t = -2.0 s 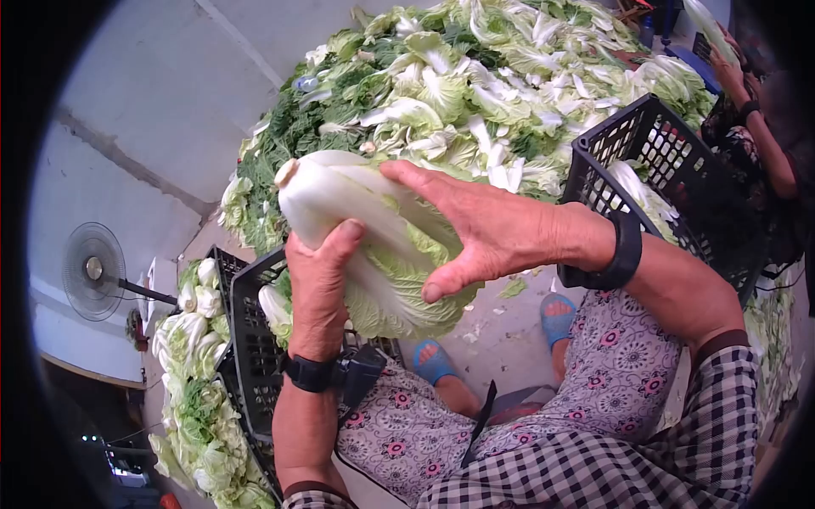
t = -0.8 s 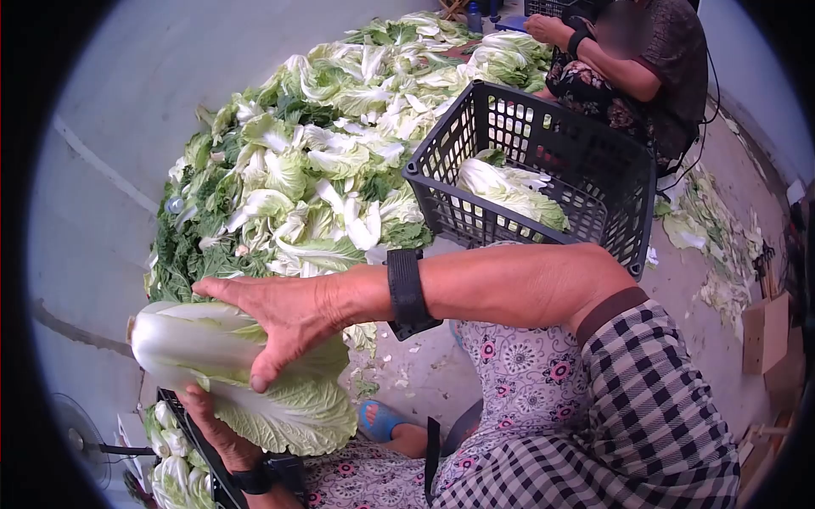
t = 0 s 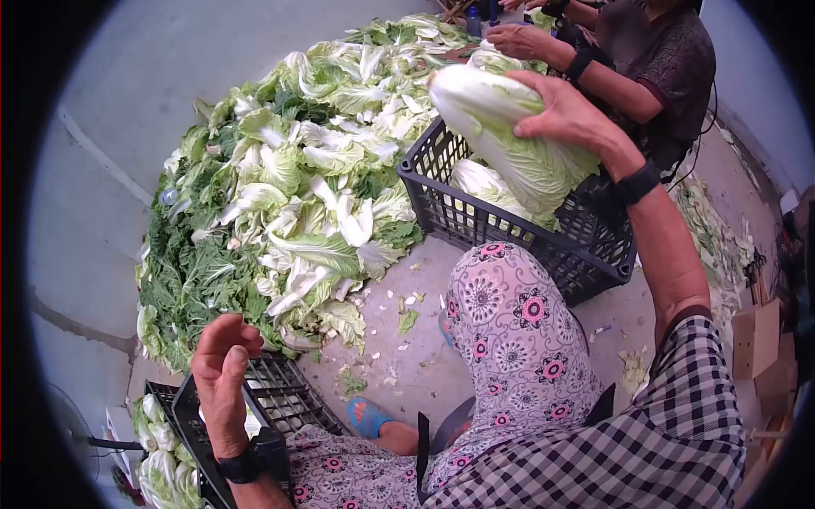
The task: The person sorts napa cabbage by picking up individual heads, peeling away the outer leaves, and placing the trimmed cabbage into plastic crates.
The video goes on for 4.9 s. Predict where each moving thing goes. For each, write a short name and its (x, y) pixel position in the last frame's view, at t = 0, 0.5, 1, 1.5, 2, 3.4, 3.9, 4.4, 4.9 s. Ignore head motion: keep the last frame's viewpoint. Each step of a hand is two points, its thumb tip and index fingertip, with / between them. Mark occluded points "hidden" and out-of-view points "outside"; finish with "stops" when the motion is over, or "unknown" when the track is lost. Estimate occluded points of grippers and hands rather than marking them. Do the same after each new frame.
napa cabbage with broad veined leaves: (516, 134) (495, 190) hidden hidden hidden hidden hidden hidden hidden
napa cabbage with green leaves: hidden hidden (211, 428) (211, 428) (217, 445) (449, 73) (499, 180) (509, 198) (507, 201)
left hand: (241, 349)/(237, 316) (249, 346)/(246, 318) (147, 378)/(149, 354) (249, 447)/(229, 429) (264, 445)/(240, 425) (218, 366)/(212, 337) (229, 366)/(223, 339) (252, 366)/(245, 340) (262, 361)/(255, 340)
right hand: (517, 133)/(501, 81) (487, 169)/(471, 150) (280, 223)/(246, 193) (271, 284)/(254, 256) (284, 275)/(262, 254) (439, 79)/(440, 17) (498, 180)/(490, 132) (514, 195)/(511, 172) (506, 210)/(508, 196)

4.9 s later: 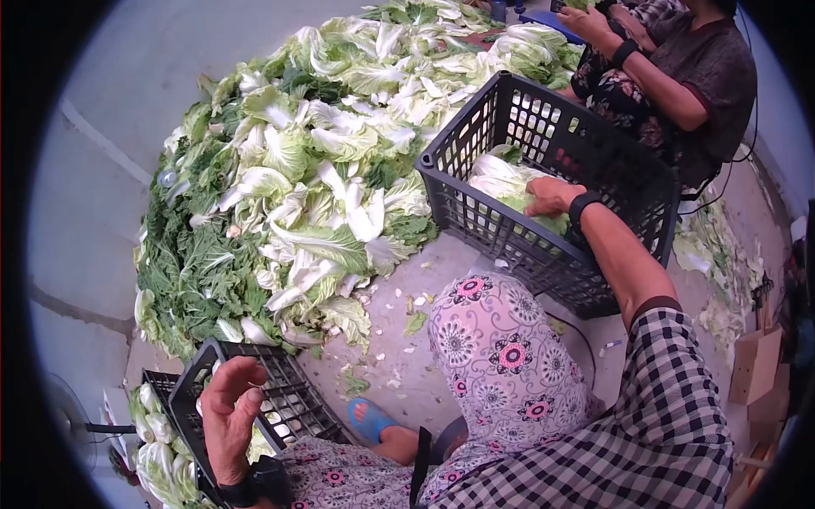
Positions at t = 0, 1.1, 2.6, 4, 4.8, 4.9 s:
slender pale green napa cabbage: hidden hidden hidden (236, 415) (202, 409) (186, 409)
left hand: (262, 394)/(253, 363) (256, 392)/(246, 359) (267, 402)/(253, 367) (227, 421)/(211, 408) (168, 419)/(163, 417) (148, 424)/(141, 415)
right hand: (530, 216)/(532, 200) (521, 288)/(504, 272) (542, 390)/(534, 388) (456, 329)/(446, 305) (456, 319)/(446, 300) (447, 333)/(432, 285)

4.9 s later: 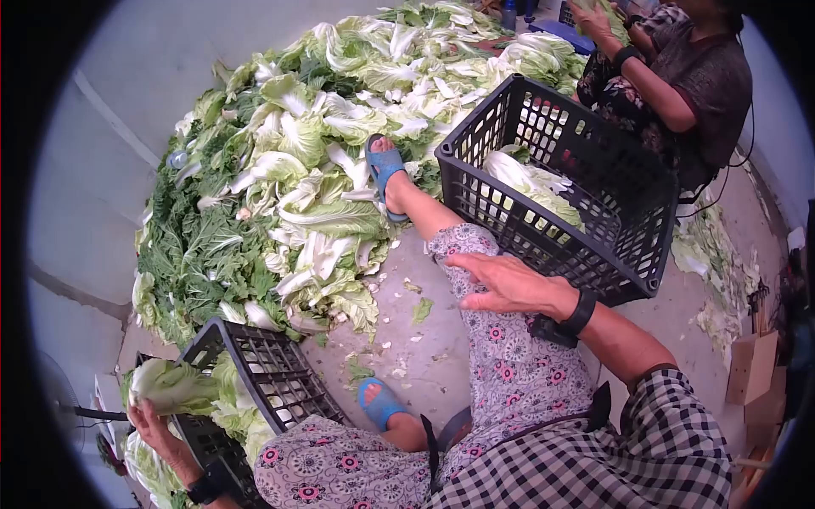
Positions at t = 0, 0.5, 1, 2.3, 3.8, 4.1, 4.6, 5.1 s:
slender pale green napa cabbage: (185, 388) (393, 384) (629, 150) hidden hidden hidden hidden hidden
napa cabbage with ragged leaves: hidden hidden hidden hidden (233, 380) (198, 402) (239, 361) (338, 322)
left hand: (142, 402)/(135, 393) (347, 454)/(281, 310) (270, 340)/(269, 306) (301, 385)/(291, 347) (259, 386)/(242, 362) (198, 419)/(165, 407) (198, 457)/(127, 351) (363, 378)/(240, 266)
right hand: (467, 306)/(452, 261) (415, 420)/(372, 325) (626, 179)/(626, 146) (503, 322)/(483, 289) (479, 321)/(459, 296) (478, 318)/(459, 293) (413, 346)/(365, 225) (353, 372)/(349, 229)

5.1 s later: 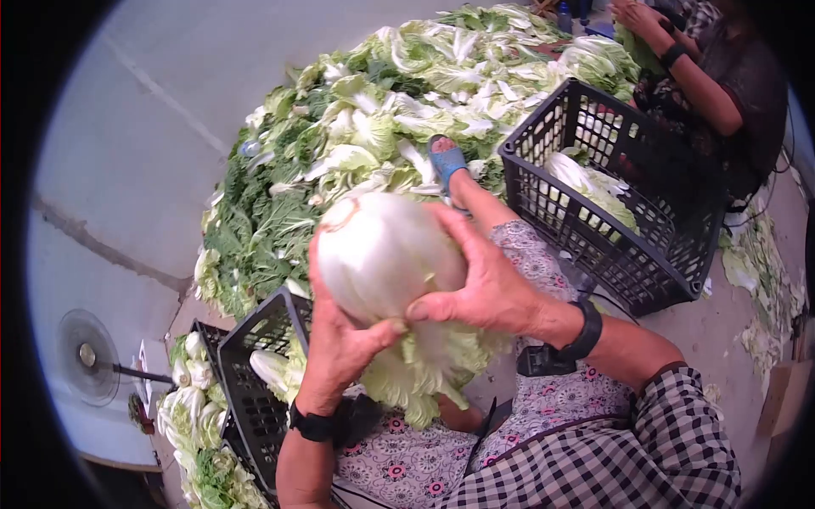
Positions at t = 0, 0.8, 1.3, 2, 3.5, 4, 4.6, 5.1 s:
napa cabbage with ragged leaves: (401, 290) (402, 267) (664, 136) (608, 179) stops
plump pale napa cabbage: hidden hidden hidden hidden (313, 423) (265, 427) (378, 354) (402, 304)
left hand: (418, 326)/(322, 230) (367, 313)/(331, 238) (351, 316)/(352, 281) (369, 310)/(367, 287) (332, 427)/(320, 399) (258, 435)/(233, 415) (391, 432)/(324, 289) (321, 317)/(329, 263)
right hand: (410, 318)/(419, 205) (459, 299)/(446, 226) (675, 151)/(679, 108) (625, 153)/(629, 140) (516, 289)/(504, 267) (528, 295)/(515, 268) (467, 368)/(433, 242) (434, 335)/(432, 250)

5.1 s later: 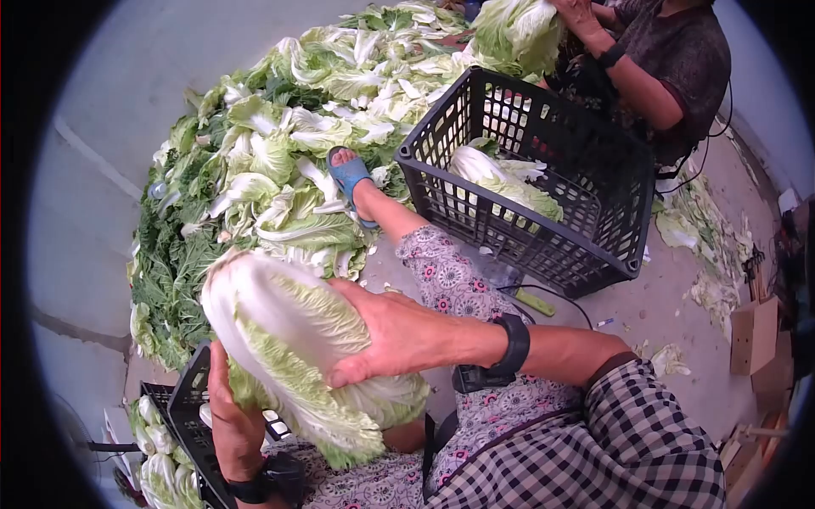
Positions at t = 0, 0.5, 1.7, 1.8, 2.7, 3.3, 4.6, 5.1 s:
plump pale napa cabbage: (309, 350) (250, 365) (517, 157) stops
left hand: (217, 399)/(226, 323) (177, 412)/(188, 378) (255, 380)/(254, 344) (268, 384)/(266, 347) (263, 416)/(259, 373) (267, 427)/(263, 380) (317, 489)/(301, 463) (321, 485)/(310, 468)
right hand: (339, 388)/(323, 292) (340, 400)/(297, 278) (541, 140)/(555, 109) (542, 150)/(547, 130) (488, 328)/(473, 303) (540, 428)/(530, 425) (457, 331)/(439, 311) (455, 324)/(436, 304)

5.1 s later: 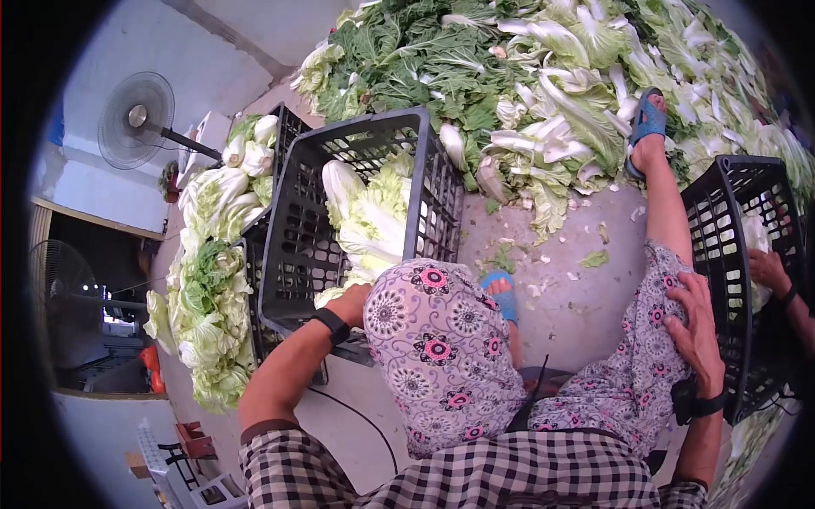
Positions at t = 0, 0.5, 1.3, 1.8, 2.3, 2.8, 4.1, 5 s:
smooth white napa cabbage: (341, 300) (308, 167) (769, 207) (776, 242) (749, 248) stops
long leafy napa cabbage: (376, 235) (376, 235) (376, 235) (376, 235) (376, 235) (376, 235) (437, 158) (801, 268)
left hand: (386, 322)/(391, 298) (286, 209)/(271, 164) (662, 212)/(628, 152) (626, 210)/(598, 174) (627, 237)/(605, 195) (346, 181)/(351, 161) (423, 247)/(368, 68) (429, 282)/(428, 240)
right hand: (672, 323)/(678, 296) (673, 326)/(684, 278) unknown

